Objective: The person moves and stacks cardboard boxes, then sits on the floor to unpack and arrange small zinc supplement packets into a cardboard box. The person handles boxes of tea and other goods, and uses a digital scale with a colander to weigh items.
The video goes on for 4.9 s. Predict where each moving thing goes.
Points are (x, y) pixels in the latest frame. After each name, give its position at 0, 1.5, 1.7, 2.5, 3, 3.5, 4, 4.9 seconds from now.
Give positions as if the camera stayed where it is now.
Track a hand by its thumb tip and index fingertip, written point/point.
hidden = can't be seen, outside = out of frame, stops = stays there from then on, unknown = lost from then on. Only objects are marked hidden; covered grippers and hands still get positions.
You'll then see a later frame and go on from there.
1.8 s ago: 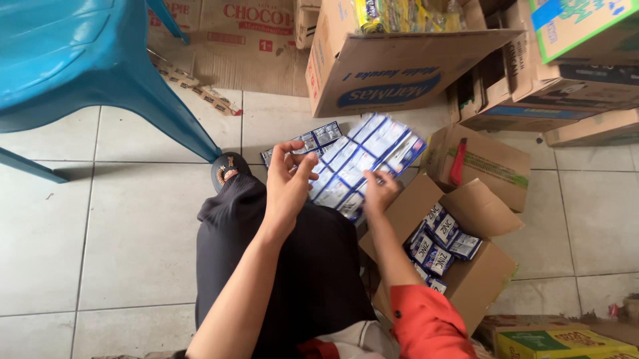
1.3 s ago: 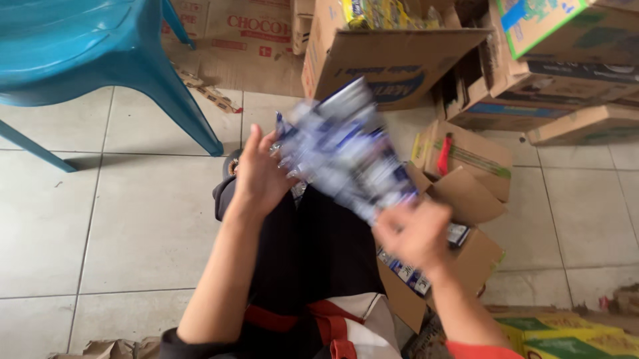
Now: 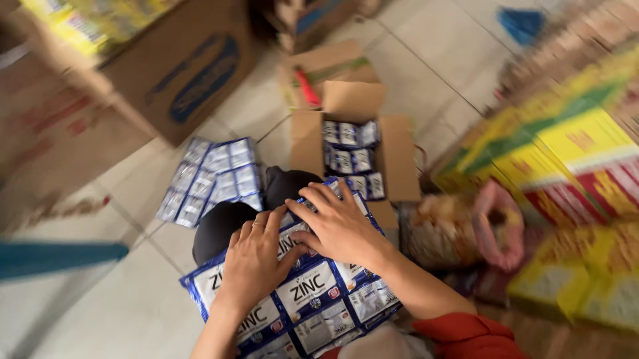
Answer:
blue ZINC sachet sheet: (298, 284) (395, 306) (397, 307) (408, 315) (396, 314) (398, 314) (404, 307) (394, 296)
large blue ZINC sachet sheets: (300, 294) hidden hidden hidden hidden (453, 311) stops
left hand: (305, 248)/(281, 205) (422, 301)/(428, 254) (423, 308)/(434, 262) (411, 330)/(455, 291) (419, 329)/(440, 307) (432, 318)/(434, 312) (435, 303)/(457, 285) outside/(413, 332)
right hand: (294, 238)/(291, 202) (446, 276)/(458, 267) (449, 286)/(461, 280) outside/(478, 313) (426, 341)/(452, 325) (438, 327)/(448, 332) (448, 320)/(463, 313) outside/(432, 330)

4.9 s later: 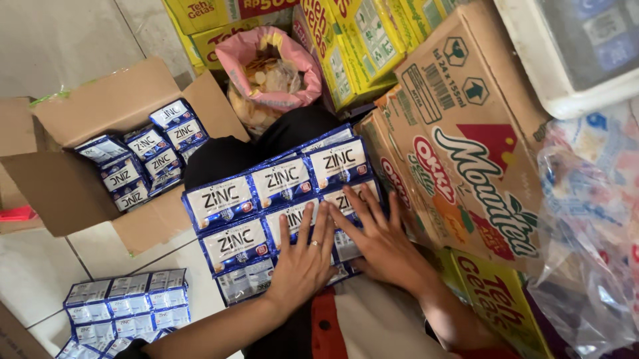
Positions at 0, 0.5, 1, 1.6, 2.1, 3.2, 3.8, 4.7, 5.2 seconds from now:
blue ZINC sachet sheet: (290, 219) (288, 214) (288, 210) (288, 209) (287, 210) (284, 209) (286, 219) (287, 208) (289, 184)
left hand: (333, 267)/(328, 216) (321, 253)/(326, 224) (316, 245)/(317, 219) (305, 242)/(315, 222) (297, 249)/(310, 232) (297, 256)/(307, 237) (333, 267)/(327, 236) (316, 216)/(305, 172) (308, 192)/(306, 150)
right hand: (356, 263)/(329, 205) (357, 245)/(340, 218) (348, 231)/(335, 217) (345, 234)/(337, 225) (358, 233)/(340, 225) (340, 207)/(363, 168) (343, 210)/(339, 184) (338, 208)/(343, 189) (332, 184)/(341, 161)

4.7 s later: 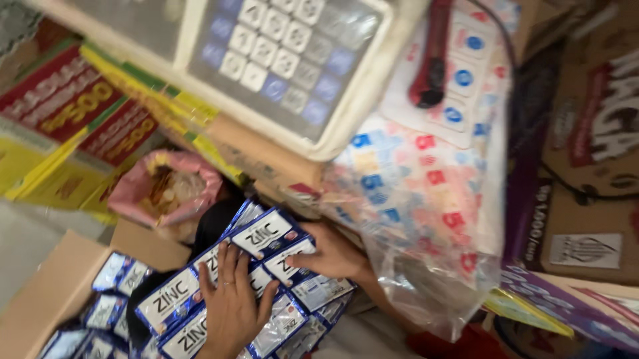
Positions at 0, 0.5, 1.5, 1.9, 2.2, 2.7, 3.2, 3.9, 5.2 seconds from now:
blue ZINC sachet sheet: (245, 294) (236, 272) (238, 269) (237, 269) (236, 269) (232, 269) (230, 270) (198, 277) (199, 274)
blue ZINC sachet strip: hidden hidden hidden hidden hidden hidden hidden (255, 280) (251, 254)
left hand: (276, 283)/(243, 253) (258, 266)/(234, 233) (256, 264)/(235, 232) (257, 264)/(235, 232) (257, 264)/(235, 233) (255, 264)/(234, 231) (250, 260)/(236, 236) (237, 273)/(247, 255) (257, 279)/(270, 244)
right hand: (289, 264)/(285, 244) (272, 247)/(270, 221) (270, 246)/(266, 219) (268, 246)/(266, 209) (268, 248)/(264, 215) (268, 244)/(269, 213) (266, 248)/(267, 220) (260, 268)/(252, 246) (267, 274)/(262, 238)

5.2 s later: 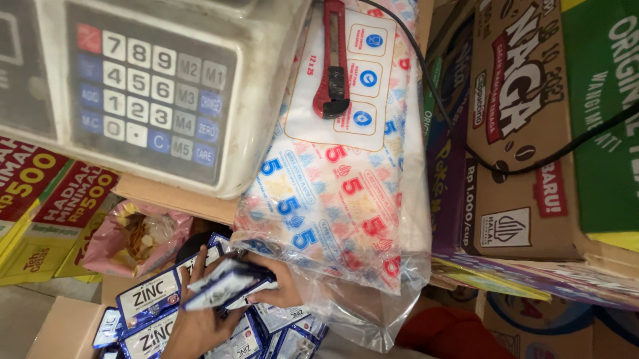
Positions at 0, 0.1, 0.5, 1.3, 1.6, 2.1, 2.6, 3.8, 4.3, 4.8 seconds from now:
blue ZINC sachet sheet: (180, 319) (179, 321) (182, 320) (170, 338) (174, 348) outside (209, 327) (216, 320) (211, 317) (230, 327)
blue ZINC sachet strip: (232, 286) (234, 284) (237, 306) (249, 306) (233, 309) (207, 321) outside hidden hidden hidden
left hand: (243, 309)/(247, 271) (243, 309)/(248, 271) (243, 309)/(241, 292) (255, 310)/(233, 283) (184, 323)/(204, 295) (197, 329)/(172, 311) outside (183, 303)/(127, 296) (178, 319)/(134, 310) (207, 318)/(173, 320)
right hand: (251, 302)/(241, 266) (254, 304)/(243, 263) (258, 304)/(245, 284) (252, 317)/(235, 271) (226, 319)/(211, 254) (216, 294)/(206, 264) (237, 294)/(225, 284) (258, 279)/(246, 233) (246, 282)/(247, 215) (250, 287)/(242, 270)

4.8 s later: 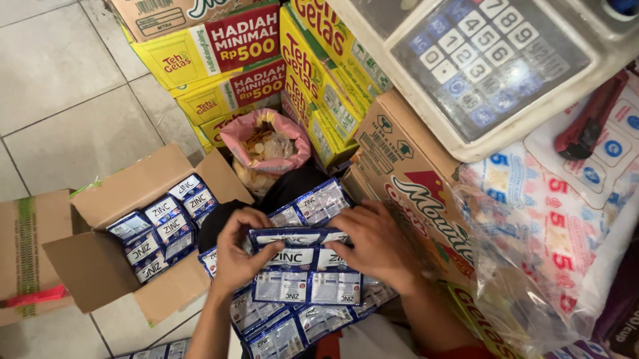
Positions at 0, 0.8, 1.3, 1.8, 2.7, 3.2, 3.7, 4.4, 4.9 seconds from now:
blue ZINC sachet sheet: (303, 262) (308, 272) (307, 276) (304, 237) (315, 282) (318, 293) (318, 299) (314, 291) (315, 298)
left hand: (286, 242)/(266, 224) (304, 265)/(299, 262) (299, 272)/(300, 265) (292, 247)/(294, 233) (304, 257)/(300, 218) (320, 288)/(310, 261) (319, 296)/(314, 282) (291, 279)/(284, 234) (274, 295)/(257, 261)
right hand: (330, 245)/(334, 228) (330, 270)/(330, 262) (327, 262)/(330, 261) (331, 237)/(324, 229) (317, 263)/(317, 224) (326, 287)/(330, 260) (329, 293)/(340, 280) (334, 255)/(334, 220) (353, 284)/(350, 253)

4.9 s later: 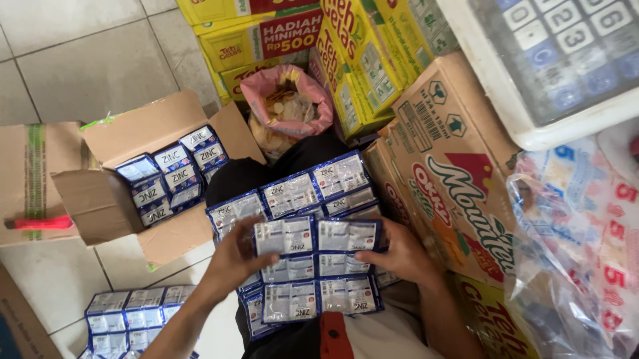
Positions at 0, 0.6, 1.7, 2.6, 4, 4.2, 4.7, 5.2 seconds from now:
blue ZINC sachet sheet: (318, 267) (316, 274) (312, 253) (281, 255) (163, 201) (122, 180) (122, 183) (139, 181)
blue ZINC sachet strip: hidden hidden hidden (364, 246) (263, 188) (197, 160) (158, 166) (167, 167)
left hand: (277, 257)/(263, 222) (289, 294)/(279, 271) (294, 261)/(287, 237) (292, 246)/(286, 233) (163, 212)/(116, 185) (126, 184)/(78, 157) (123, 184)/(76, 169) (155, 179)/(130, 170)
right hand: (357, 259)/(358, 228) (355, 281)/(356, 244) (347, 254)/(340, 218) (354, 243)/(358, 225) (273, 186)/(291, 133) (202, 154)/(208, 102) (168, 157)/(177, 115) (167, 159)/(165, 138)

